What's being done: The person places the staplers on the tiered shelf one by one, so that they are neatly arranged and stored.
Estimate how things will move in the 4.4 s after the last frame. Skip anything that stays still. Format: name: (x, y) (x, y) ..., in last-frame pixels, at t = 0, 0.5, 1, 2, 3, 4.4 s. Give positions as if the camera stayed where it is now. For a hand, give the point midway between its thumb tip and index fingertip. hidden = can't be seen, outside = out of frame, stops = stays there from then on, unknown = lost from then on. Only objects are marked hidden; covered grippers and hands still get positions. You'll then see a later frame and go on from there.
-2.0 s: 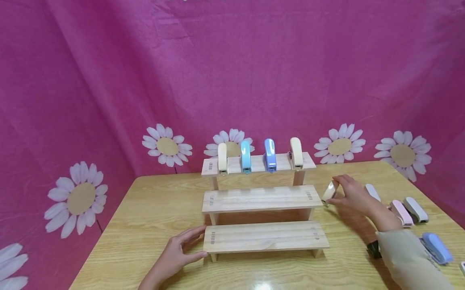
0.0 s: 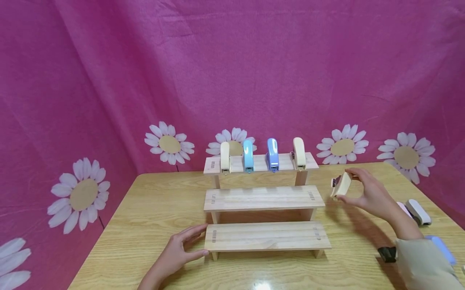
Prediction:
cream stapler: (341, 185) (336, 172) (310, 168) (242, 183) (228, 194) (227, 195)
right hand: (340, 184) (335, 170) (312, 166) (245, 180) (228, 191) (227, 191)

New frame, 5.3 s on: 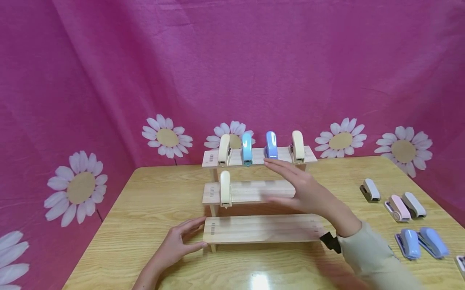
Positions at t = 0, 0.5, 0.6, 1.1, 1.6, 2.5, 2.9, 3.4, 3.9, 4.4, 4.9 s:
blue stapler: (408, 244) (408, 244) (408, 244) (408, 244) (408, 244) (409, 243) (407, 240) (383, 222) (346, 202) (306, 191) (273, 188)
right hand: (267, 180) (323, 185) (334, 187) (366, 203) (390, 217) (399, 239) (398, 237) (378, 220) (343, 199) (305, 188) (272, 185)

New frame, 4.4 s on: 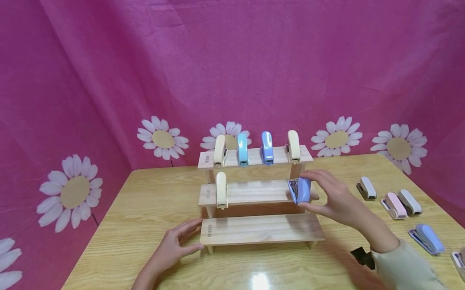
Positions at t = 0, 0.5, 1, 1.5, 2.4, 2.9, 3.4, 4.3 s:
blue stapler: (301, 191) (268, 189) (253, 189) (247, 188) stops
right hand: (301, 188) (268, 186) (253, 187) (247, 184) (245, 184) (259, 181) (305, 181) (393, 203)

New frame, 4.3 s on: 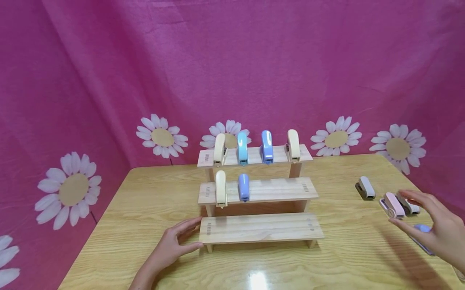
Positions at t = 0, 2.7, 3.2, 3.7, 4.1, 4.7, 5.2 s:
pink stapler: hidden hidden hidden (426, 221) (388, 202) (336, 188) (301, 187)

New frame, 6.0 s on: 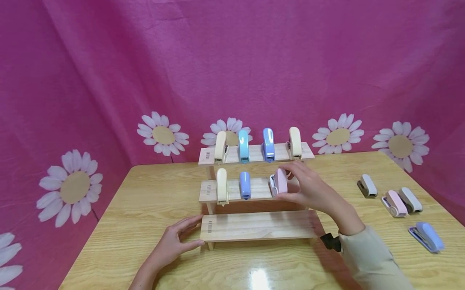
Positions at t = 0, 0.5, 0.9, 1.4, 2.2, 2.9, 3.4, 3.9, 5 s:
right hand: (278, 182) (273, 180) (273, 180) (273, 179) (319, 181) (386, 201) (405, 218) (410, 232) unknown

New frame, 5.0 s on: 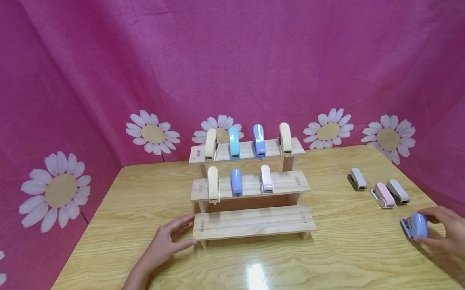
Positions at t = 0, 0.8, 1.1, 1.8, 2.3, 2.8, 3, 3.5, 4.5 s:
blue stapler: hidden (381, 203) (358, 190) (313, 178) (297, 177) (292, 177) stops

